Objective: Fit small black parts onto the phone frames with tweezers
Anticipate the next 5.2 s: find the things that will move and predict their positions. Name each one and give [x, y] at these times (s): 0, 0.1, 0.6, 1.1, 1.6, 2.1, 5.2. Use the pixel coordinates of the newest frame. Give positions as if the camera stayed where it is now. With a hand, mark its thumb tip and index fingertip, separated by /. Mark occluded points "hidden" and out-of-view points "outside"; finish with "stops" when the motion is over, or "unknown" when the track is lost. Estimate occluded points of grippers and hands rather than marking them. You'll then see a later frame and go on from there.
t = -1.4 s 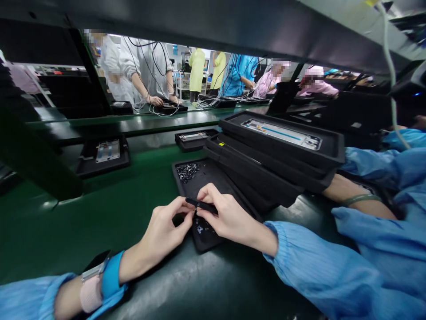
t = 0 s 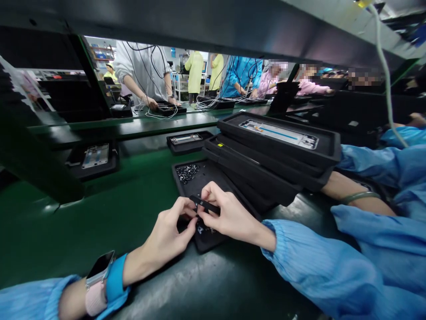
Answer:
black tweezers: [205, 204] [205, 204] [207, 202] [206, 201] [206, 200] [207, 200] [212, 187]
black tray with phone frame: [189, 140] [189, 140] [189, 140] [189, 140] [189, 140] [189, 140] [142, 292]
left hand: [194, 218]/[197, 211] [194, 218]/[197, 211] [196, 216]/[195, 208] [196, 215]/[195, 208] [197, 214]/[196, 207] [197, 211]/[196, 210] outside
right hand: [202, 212]/[204, 203] [201, 213]/[204, 203] [199, 214]/[204, 203] [199, 215]/[203, 204] [198, 213]/[202, 204] [200, 212]/[203, 203] [210, 194]/[207, 196]

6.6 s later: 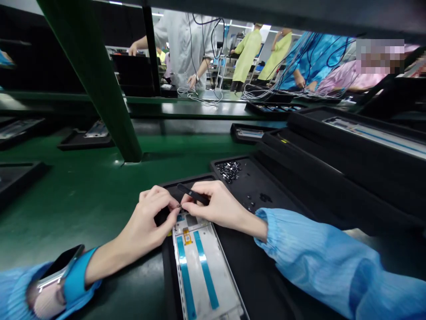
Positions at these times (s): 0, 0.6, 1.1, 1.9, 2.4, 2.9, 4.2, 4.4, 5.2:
black tweezers: [193, 194] [193, 200] [191, 199] [189, 206] [188, 203] [189, 203] [206, 186] [201, 183] [190, 192]
right hand: [186, 205]/[184, 210] [187, 207]/[185, 210] [188, 207]/[188, 210] [188, 211]/[184, 211] [187, 208]/[183, 210] [188, 209]/[186, 210] [182, 193]/[187, 194] [184, 193]/[189, 192] [178, 202]/[182, 210]

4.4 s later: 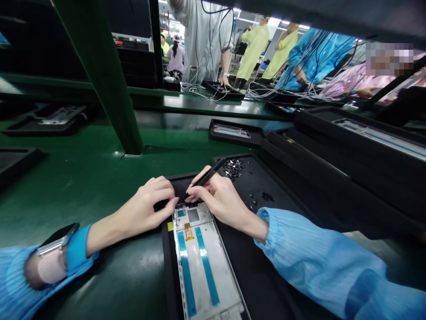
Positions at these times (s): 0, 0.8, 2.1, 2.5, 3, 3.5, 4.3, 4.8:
black tweezers: [205, 178] [193, 186] [207, 116] hidden hidden hidden [256, 181] [248, 188]
black tray with phone frame: [212, 256] [212, 256] [196, 222] [183, 180] [175, 142] [175, 125] stops
black tray with phone frame: [234, 132] [234, 132] [213, 127] [225, 130] [212, 94] [171, 240] [219, 247] [222, 255]
left hand: [176, 197]/[173, 208] [176, 198]/[174, 208] [181, 283]/[188, 287] [162, 217]/[172, 210] [170, 169]/[174, 166] [162, 142]/[168, 147] [185, 174]/[181, 171] [187, 174]/[183, 172]
right hand: [187, 187]/[192, 187] [181, 196]/[184, 204] [207, 130]/[208, 134] [189, 134]/[192, 129] [208, 124]/[200, 120] outside/[214, 301] [251, 188]/[248, 189] [250, 193]/[249, 194]

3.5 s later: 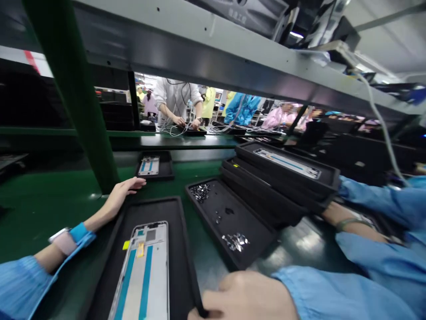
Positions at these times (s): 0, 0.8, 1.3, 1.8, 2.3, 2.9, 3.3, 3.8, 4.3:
black tweezers: hidden [221, 202] [218, 209] [216, 208] [210, 203] [179, 212] [179, 209] [177, 215] [177, 220]
black tray with phone frame: [152, 267] [192, 262] [194, 267] stops
small black part: hidden hidden hidden [217, 219] [204, 209] [170, 226] [170, 223] [168, 229] [167, 230]
left hand: [142, 180]/[147, 183] [164, 206]/[160, 204] [165, 205]/[161, 204] [166, 205]/[163, 204] [163, 205]/[163, 202] [154, 192]/[152, 187] [158, 210]/[161, 208] [164, 226]/[165, 232] [161, 225]/[164, 228]
right hand: outside/[193, 318] [218, 209]/[216, 210] [219, 214]/[219, 214] [219, 212]/[221, 211] [207, 207]/[209, 211] [173, 223]/[174, 228] [175, 220]/[173, 224] [172, 224]/[171, 228] [175, 226]/[173, 229]

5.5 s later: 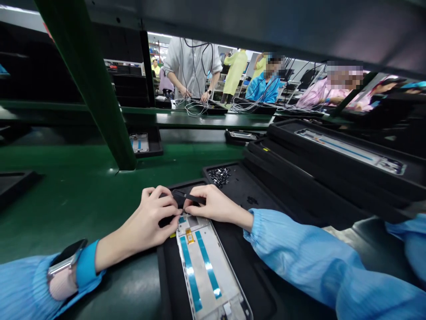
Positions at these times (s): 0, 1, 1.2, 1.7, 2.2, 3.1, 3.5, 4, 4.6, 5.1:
black tweezers: [190, 197] [206, 185] [198, 186] [195, 189] [198, 188] [211, 180] [209, 182] [205, 153] [199, 141] [203, 221]
black tray with phone frame: [212, 260] [212, 260] [212, 260] [212, 260] [212, 260] [189, 221] [165, 136] stops
taped black tray with phone frame: [242, 137] [242, 137] [242, 137] [242, 137] [242, 137] [242, 137] [242, 137] [242, 137] [221, 140] [184, 170]
left hand: [177, 214]/[181, 218] [177, 199]/[178, 215] [176, 196]/[175, 214] [177, 198]/[175, 214] [177, 198]/[174, 215] [177, 297]/[178, 304] [159, 179]/[162, 171] [180, 170]/[179, 162] [180, 171]/[181, 164] [148, 153]/[153, 154]
right hand: [189, 208]/[187, 211] [192, 183]/[192, 195] [185, 195]/[188, 195] [182, 203]/[185, 206] [186, 198]/[191, 201] [198, 181]/[202, 190] [195, 185]/[199, 191] [203, 162]/[205, 166] [199, 144]/[202, 140] [208, 204]/[204, 205]

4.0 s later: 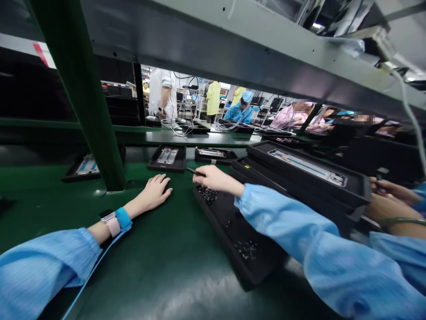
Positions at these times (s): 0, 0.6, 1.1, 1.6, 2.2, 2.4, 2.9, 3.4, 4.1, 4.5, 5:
black tweezers: [196, 172] [189, 159] [196, 241] [241, 315] [231, 217] [232, 214] [232, 213] [233, 206] [184, 219] [178, 228] [174, 235]
taped black tray with phone frame: [215, 155] [210, 159] [177, 190] [171, 264] [188, 279] stops
small black part: hidden hidden hidden hidden hidden hidden [225, 224] [225, 213] [169, 235] [164, 241] [162, 244]
left hand: [171, 189]/[170, 180] [171, 190]/[172, 183] [140, 173]/[144, 173] [141, 200]/[143, 191] [156, 211]/[157, 208] [157, 212]/[158, 208] [158, 212]/[159, 208] [160, 209]/[160, 203] [166, 233]/[165, 244] [156, 237]/[163, 236] [154, 244]/[161, 244]
right hand: [193, 181]/[195, 185] [189, 162]/[192, 159] [200, 222]/[197, 224] [237, 310]/[226, 306] [227, 222]/[229, 223] [227, 220]/[229, 222] [227, 217]/[231, 221] [228, 213]/[227, 216] [173, 234]/[170, 237] [171, 237]/[169, 240] [169, 243]/[173, 244]

